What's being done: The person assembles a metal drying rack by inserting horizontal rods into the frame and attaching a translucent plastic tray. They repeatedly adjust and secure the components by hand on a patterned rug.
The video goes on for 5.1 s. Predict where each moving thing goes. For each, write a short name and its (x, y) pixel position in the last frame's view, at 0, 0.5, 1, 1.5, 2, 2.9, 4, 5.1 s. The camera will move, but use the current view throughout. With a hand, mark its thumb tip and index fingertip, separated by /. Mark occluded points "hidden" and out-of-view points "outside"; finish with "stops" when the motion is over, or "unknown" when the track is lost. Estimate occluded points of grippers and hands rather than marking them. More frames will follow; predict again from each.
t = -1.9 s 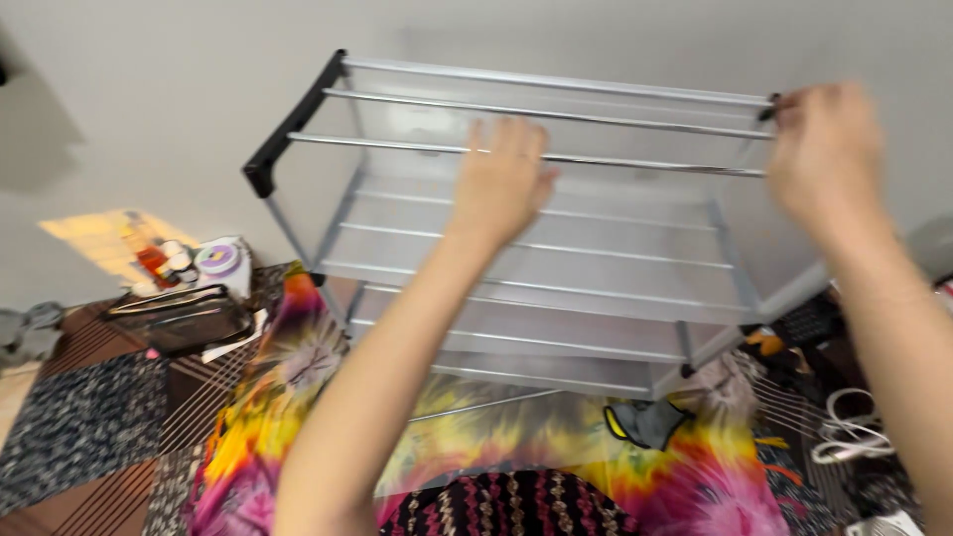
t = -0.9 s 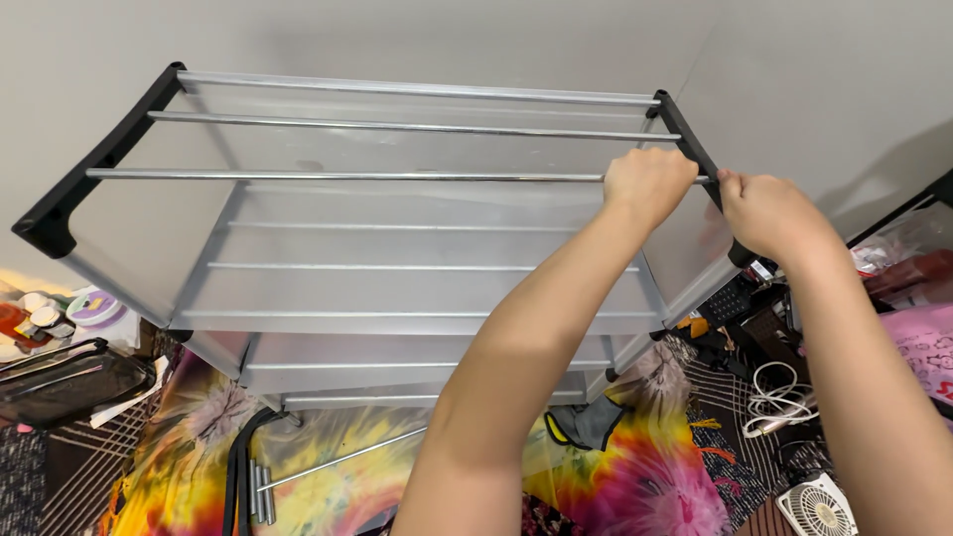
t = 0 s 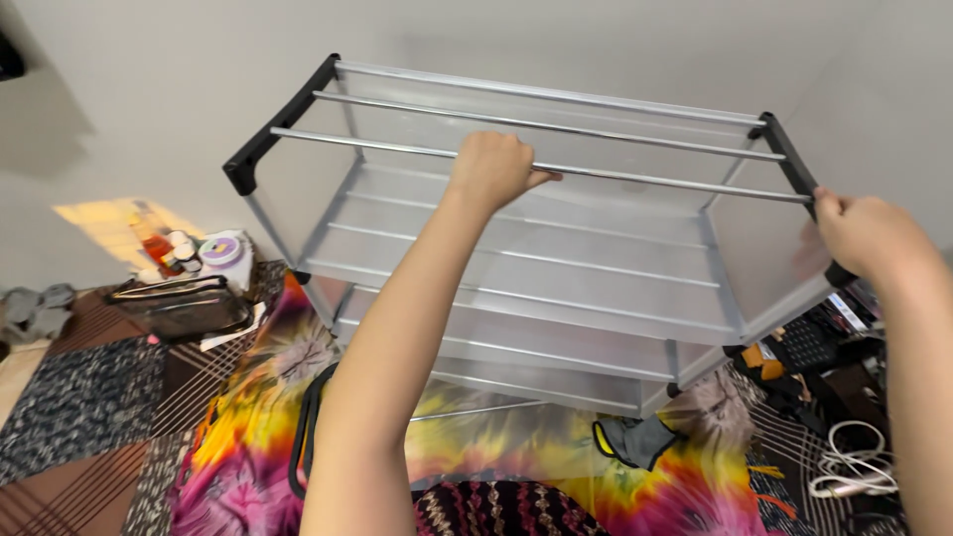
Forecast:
metal rack with black side brackets: (529, 238) (523, 240) (535, 251) (525, 241) (504, 242) (511, 245) (499, 242) (498, 256)
long silver metal rod: (543, 167) (534, 171) (569, 172) (530, 171) (509, 169) (514, 172) (492, 167) (505, 177)
left hand: (564, 184)/(511, 175) (496, 176)/(479, 164) (326, 147)/(297, 154) (475, 197)/(446, 157) (733, 191)/(735, 187) (721, 206)/(709, 182) (783, 211)/(736, 202) (776, 218)/(721, 208)
right hand: (826, 194)/(820, 228) (808, 189)/(811, 237) (816, 190)/(812, 237) (840, 190)/(830, 237) (845, 191)/(821, 241) (841, 193)/(821, 221) (840, 197)/(819, 227) (846, 201)/(827, 227)

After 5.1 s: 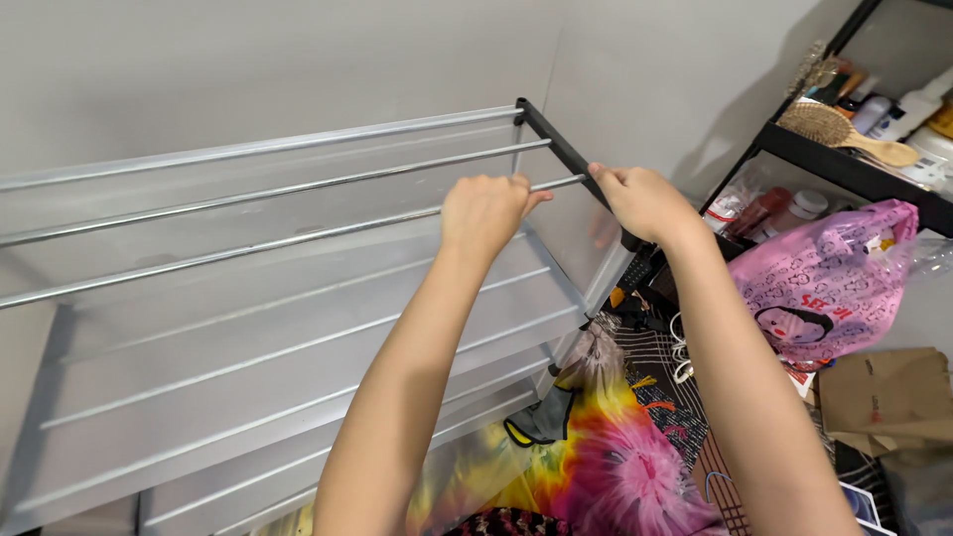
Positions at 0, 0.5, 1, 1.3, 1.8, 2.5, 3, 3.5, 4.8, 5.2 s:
metal rack with black side brackets: (313, 335) (309, 332) (310, 331) (314, 329) (311, 324) (304, 329) (311, 328) (318, 323) (264, 300) (272, 298)
long silver metal rod: (290, 240) (268, 239) (268, 232) (270, 233) (250, 224) (264, 223) (261, 239) (188, 370) stops
left hand: (552, 198)/(508, 203) (548, 186)/(529, 183) (568, 178)/(533, 189) (567, 185)/(543, 178) (561, 182)/(535, 178) (567, 173)/(534, 195) (580, 202)/(554, 203) (171, 113)/(133, 107) outside (411, 261)/(393, 226)
right hand: (594, 168)/(593, 189) (587, 164)/(587, 167) (595, 160)/(592, 177) (597, 160)/(595, 183) (600, 165)/(601, 189) (598, 169)/(599, 191) (608, 181)/(613, 204) (595, 183)/(615, 195) (547, 196)/(547, 200) (546, 173)/(543, 178)

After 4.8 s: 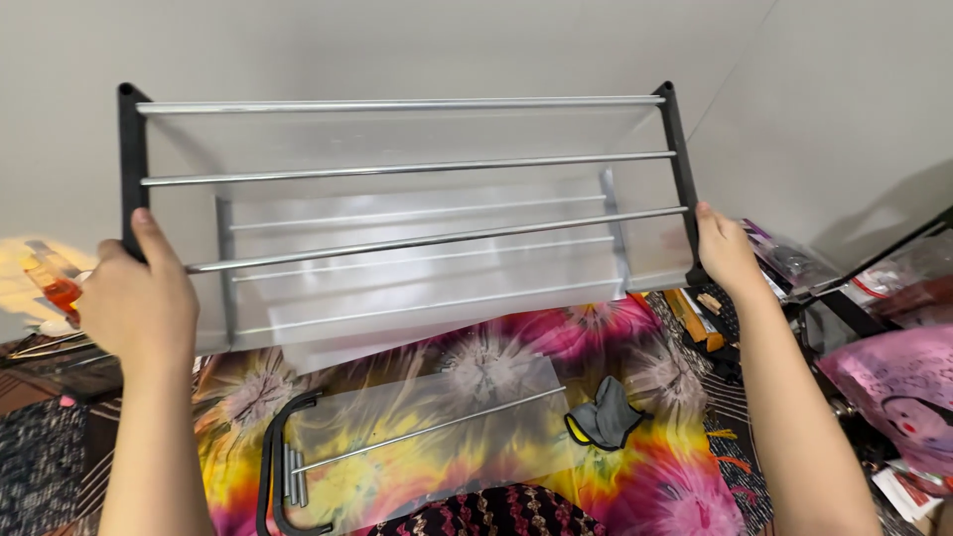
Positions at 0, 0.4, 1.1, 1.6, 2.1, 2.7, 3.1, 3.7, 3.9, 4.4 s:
metal rack with black side brackets: (417, 223) (417, 225) (414, 235) (410, 236) (407, 228) (425, 201) (416, 199) (430, 211) (432, 211) (443, 187)
long silver metal rod: (439, 238) (439, 238) (410, 213) (401, 251) (380, 276) (377, 364) (377, 391) (499, 298) (340, 451) (264, 404)
left hand: (143, 215)/(140, 266) (568, 221)/(564, 184) (684, 217)/(633, 225) (679, 210)/(628, 230) (667, 226)/(632, 235) (609, 242)/(564, 287) (496, 247)/(476, 265) (517, 293)/(512, 302) (466, 306)/(448, 282) (427, 302)/(431, 272)
right hand: (703, 203)/(696, 210) (708, 182)/(698, 188) (711, 188)/(698, 212) (708, 190)/(695, 208) (702, 188)/(691, 205) (691, 139)/(693, 148) (663, 186)/(682, 155) (618, 251)/(654, 217) (678, 245)/(710, 204) (716, 213)/(727, 177)

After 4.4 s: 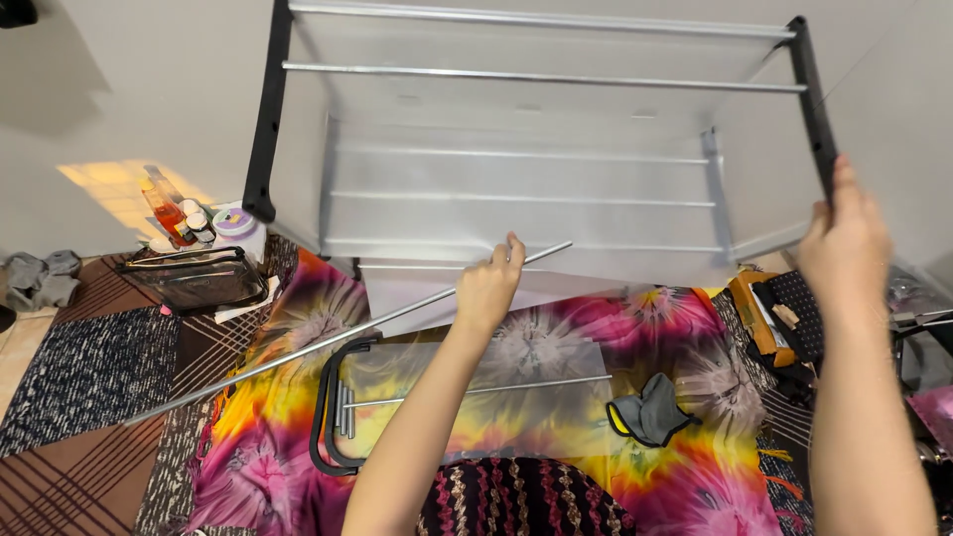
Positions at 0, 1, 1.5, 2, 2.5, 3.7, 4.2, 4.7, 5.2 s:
metal rack with black side brackets: (529, 156) (559, 169) stops
long silver metal rod: (354, 331) (446, 336) (479, 394) (482, 382) stops
translucent plastic sheet: (524, 197) (524, 197) (524, 197) (524, 197) (524, 197) (560, 181) (555, 196) (547, 258) (515, 349)
left hand: (500, 267)/(508, 237) (600, 346)/(601, 338) (430, 403)/(429, 386) (393, 407)/(398, 387) (399, 394)/(401, 380) (446, 184)/(454, 208) (428, 213)/(427, 199) (399, 271)/(388, 248) (382, 371)/(368, 346)
right hand: (827, 209)/(848, 170) (643, 314)/(652, 320) (612, 387)/(612, 374) (604, 393)/(603, 374) (582, 394)/(567, 362) (703, 253)/(677, 251) (696, 279)/(705, 258) (695, 338)/(708, 307) (666, 410)/(668, 384)

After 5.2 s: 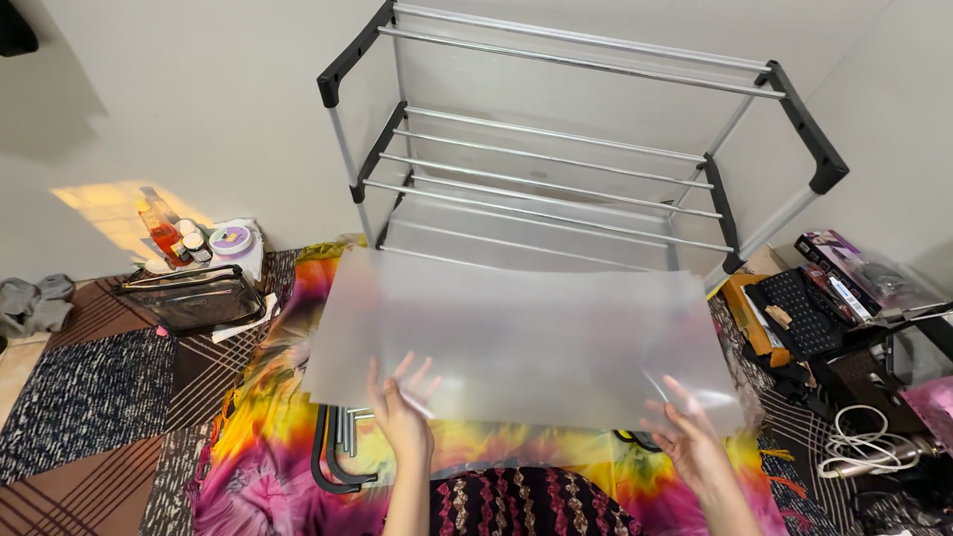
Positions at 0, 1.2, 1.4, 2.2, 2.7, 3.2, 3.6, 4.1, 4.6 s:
translucent plastic sheet: (521, 342) (535, 243) (530, 246) (521, 272) (503, 351) (488, 391) (528, 342) (521, 292) (516, 278)
translucent plastic sheet: (536, 238) (536, 238) (526, 249) (518, 270) (502, 353) (488, 387) (526, 335) (520, 278) (514, 262)
left hand: (388, 378)/(374, 354) (429, 285)/(451, 316) (429, 276)/(439, 289) (410, 310)/(413, 301) (370, 412)/(375, 404) (349, 440)/(359, 433) (399, 380)/(407, 371) (412, 306)/(412, 305) (449, 303)/(449, 312)
right hand: (669, 404)/(670, 379) (654, 291)/(640, 313) (648, 288)/(632, 301) (641, 311)/(639, 311) (634, 394)/(642, 371) (620, 457)/(617, 449) (632, 405)/(641, 383) (610, 336)/(611, 332) (596, 325)/(595, 325)

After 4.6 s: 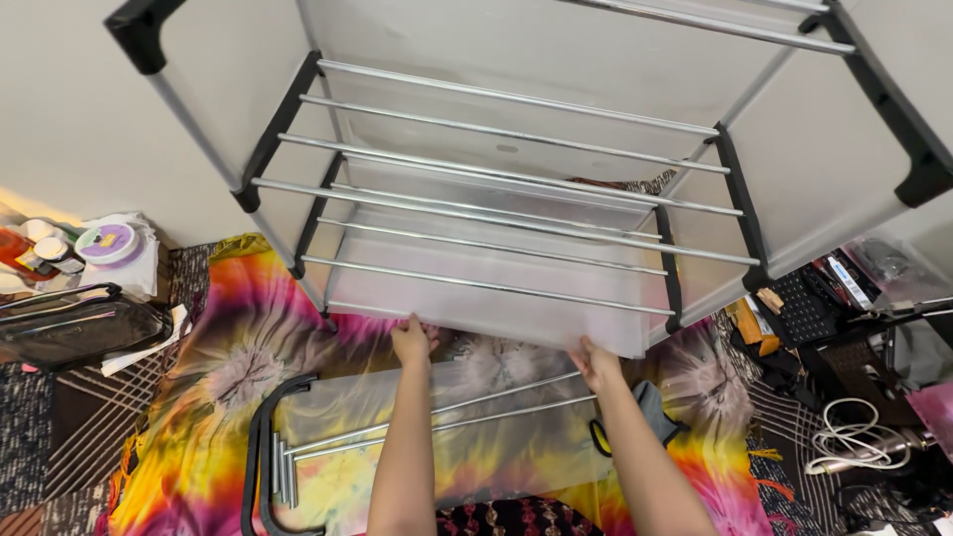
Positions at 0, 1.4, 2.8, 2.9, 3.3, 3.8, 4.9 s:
metal rack with black side brackets: (514, 164) (514, 164) (514, 164) (514, 164) (514, 164) (514, 164) (540, 167)
translucent plastic sheet: (491, 275) (496, 349) (454, 368) (458, 365) (462, 358) (483, 354) (487, 380)
translucent plastic sheet: (491, 280) (496, 355) (453, 374) (456, 371) (461, 362) (480, 357) (486, 383)
translucent plastic sheet: (491, 286) (501, 386) (439, 401) (444, 393) (447, 371) (454, 359) (474, 391)
left hand: (413, 310)/(414, 319) (370, 383)/(365, 379) (339, 407)/(326, 399) (344, 402)/(334, 395) (364, 415)/(348, 411) (380, 406)/(352, 401) (305, 222)/(294, 216)
right hand: (583, 332)/(581, 329) (614, 409)/(608, 400) (563, 386)/(565, 379) (561, 373)/(560, 371) (564, 378)/(584, 360) (584, 387)/(604, 373) (558, 395)/(556, 385)

